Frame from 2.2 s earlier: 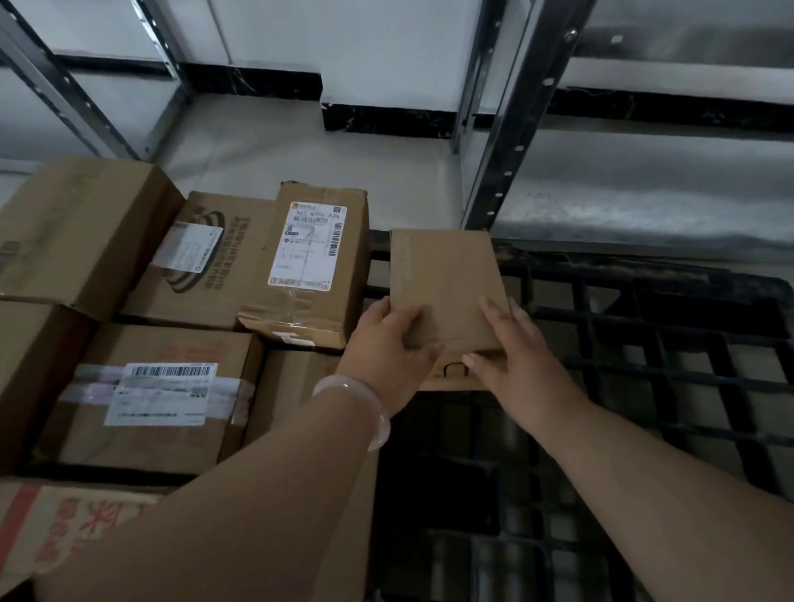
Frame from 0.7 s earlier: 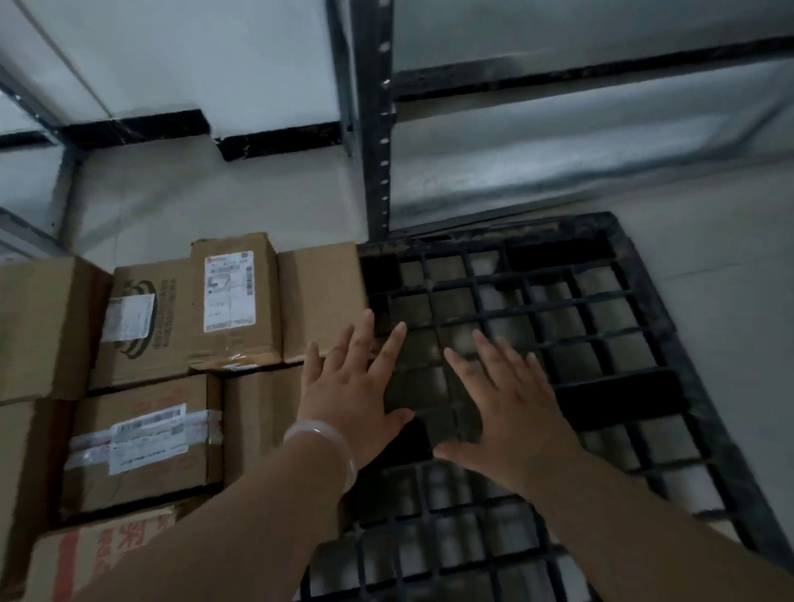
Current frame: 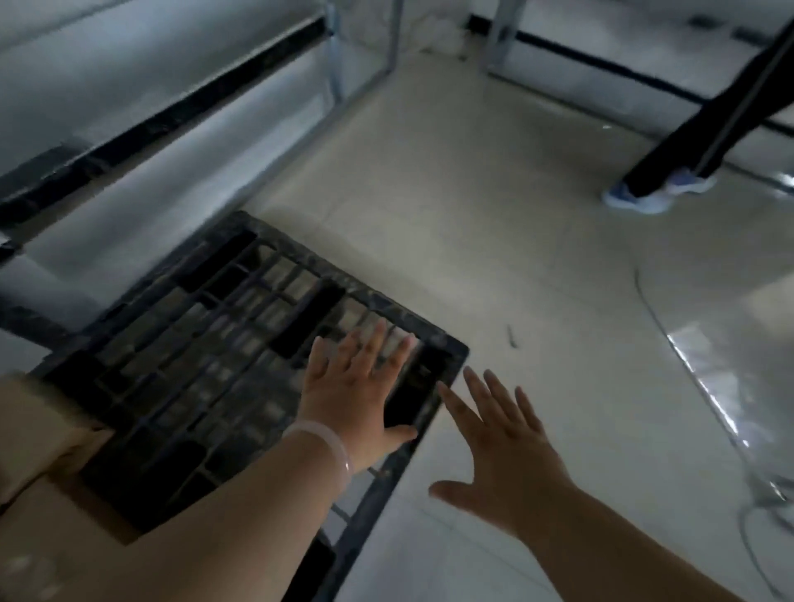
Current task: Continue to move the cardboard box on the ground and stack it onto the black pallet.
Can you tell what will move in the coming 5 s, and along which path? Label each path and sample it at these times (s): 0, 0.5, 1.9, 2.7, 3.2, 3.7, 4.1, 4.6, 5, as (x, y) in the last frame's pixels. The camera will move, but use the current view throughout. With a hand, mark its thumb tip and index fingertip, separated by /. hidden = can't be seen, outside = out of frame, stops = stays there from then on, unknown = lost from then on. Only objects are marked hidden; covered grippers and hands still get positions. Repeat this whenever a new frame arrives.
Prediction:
left hand: (420, 419)/(406, 329) outside outside outside outside outside outside outside outside
right hand: (422, 478)/(446, 374) outside outside outside outside outside outside outside outside

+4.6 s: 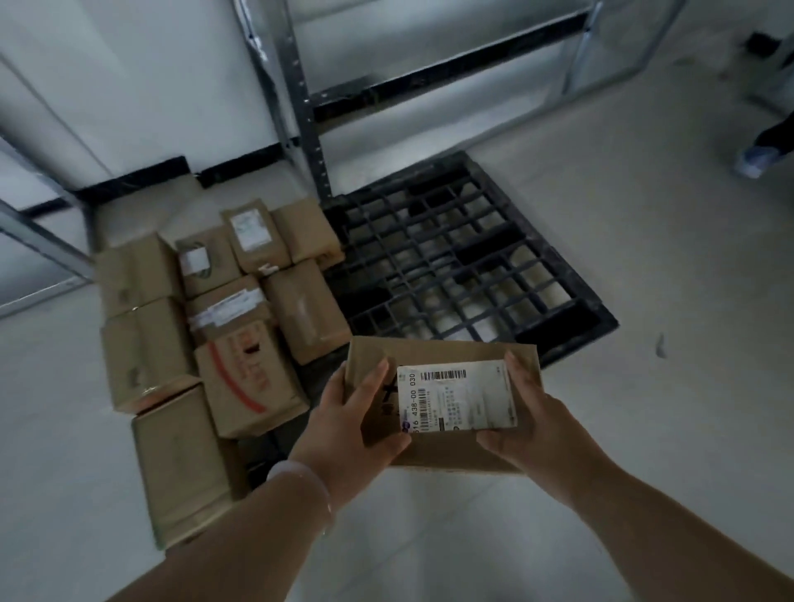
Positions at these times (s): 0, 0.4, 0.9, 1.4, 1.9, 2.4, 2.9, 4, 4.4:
cardboard box with white label and black X mark: (444, 402) (414, 373) (377, 369) (365, 371) (346, 361) stops
left hand: (410, 434)/(385, 360) (388, 401)/(355, 345) (358, 393)/(330, 371) (357, 398)/(325, 373) (360, 404)/(340, 378) (369, 396)/(349, 358) (527, 370)/(536, 299) unknown
right hand: (475, 439)/(504, 351) (440, 381)/(448, 310) (392, 367)/(391, 316) (380, 381)/(382, 337) (381, 400)/(365, 355) (398, 392)/(391, 340) (528, 409)/(578, 343) unknown

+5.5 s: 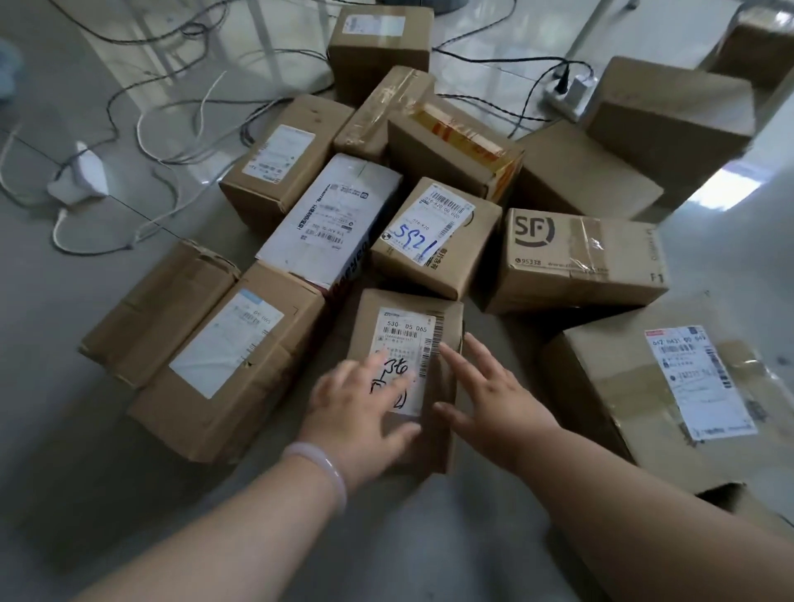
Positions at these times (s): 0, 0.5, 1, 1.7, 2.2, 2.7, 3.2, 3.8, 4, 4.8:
cardboard box with black handwriting on its label: (403, 372) (402, 377) (354, 406) hidden hidden hidden hidden hidden hidden hidden
left hand: (420, 422)/(414, 360) (396, 438)/(361, 330) (356, 528)/(287, 323) unknown
right hand: (431, 404)/(438, 339) (400, 433)/(431, 329) (364, 532)/(393, 303) unknown

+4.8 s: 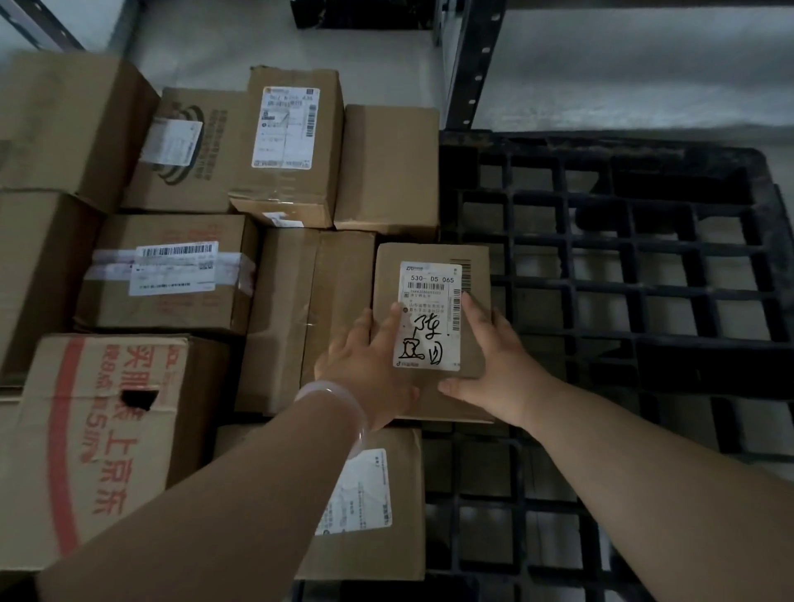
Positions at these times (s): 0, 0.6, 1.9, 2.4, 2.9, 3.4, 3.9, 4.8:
left hand: (418, 384)/(395, 293) (387, 373)/(310, 198) unknown
right hand: (436, 382)/(465, 287) (437, 420)/(443, 231) unknown

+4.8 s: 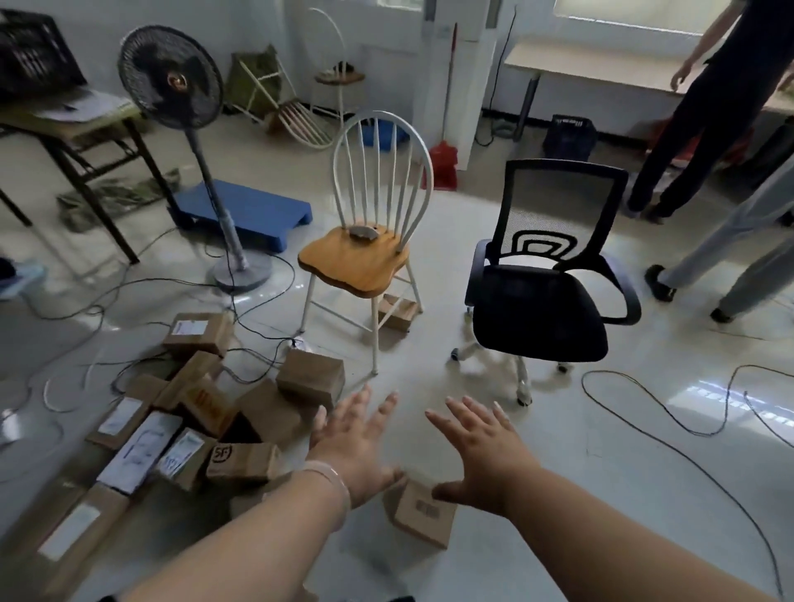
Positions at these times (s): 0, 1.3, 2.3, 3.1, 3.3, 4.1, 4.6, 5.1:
small cardboard box with printed barcode: (424, 513) (424, 513) (420, 512) (351, 521) (313, 579) hidden hidden hidden
left hand: (405, 456)/(392, 384) (486, 508)/(439, 474) (443, 526)/(412, 512) (394, 549)/(336, 535) outside unknown
right hand: (428, 482)/(426, 399) (511, 476)/(469, 438) (440, 524)/(418, 496) (393, 544)/(344, 499) outside/(299, 549) unknown

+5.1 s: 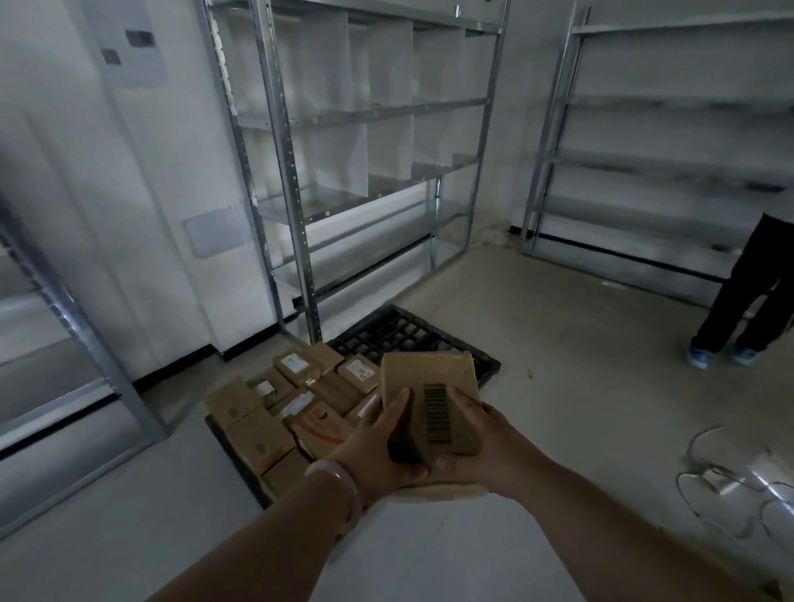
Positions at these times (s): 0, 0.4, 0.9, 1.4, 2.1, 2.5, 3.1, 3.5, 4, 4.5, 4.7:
small cardboard box with printed barcode: (431, 417) (439, 355) (477, 290) (441, 260) (389, 253) (392, 251) (367, 294) (351, 324) (345, 336) stops
left hand: (426, 467)/(403, 380) (431, 388)/(419, 328) (479, 311)/(458, 273) (442, 278)/(426, 250) (394, 270)/(375, 247) (401, 265)/(379, 248) (375, 306)/(357, 294) (354, 334)/(339, 329) (349, 344)/(337, 339) (352, 352)/(341, 351) (353, 351)/(341, 344)
right hand: (432, 461)/(450, 383) (437, 382)/(457, 332) (483, 305)/(486, 272) (445, 271)/(447, 246) (397, 262)/(390, 242) (402, 256)/(389, 243) (376, 299)/(368, 285) (363, 332)/(353, 316) (356, 341)/(348, 331) (362, 355)/(350, 342) (360, 347)/(351, 334)

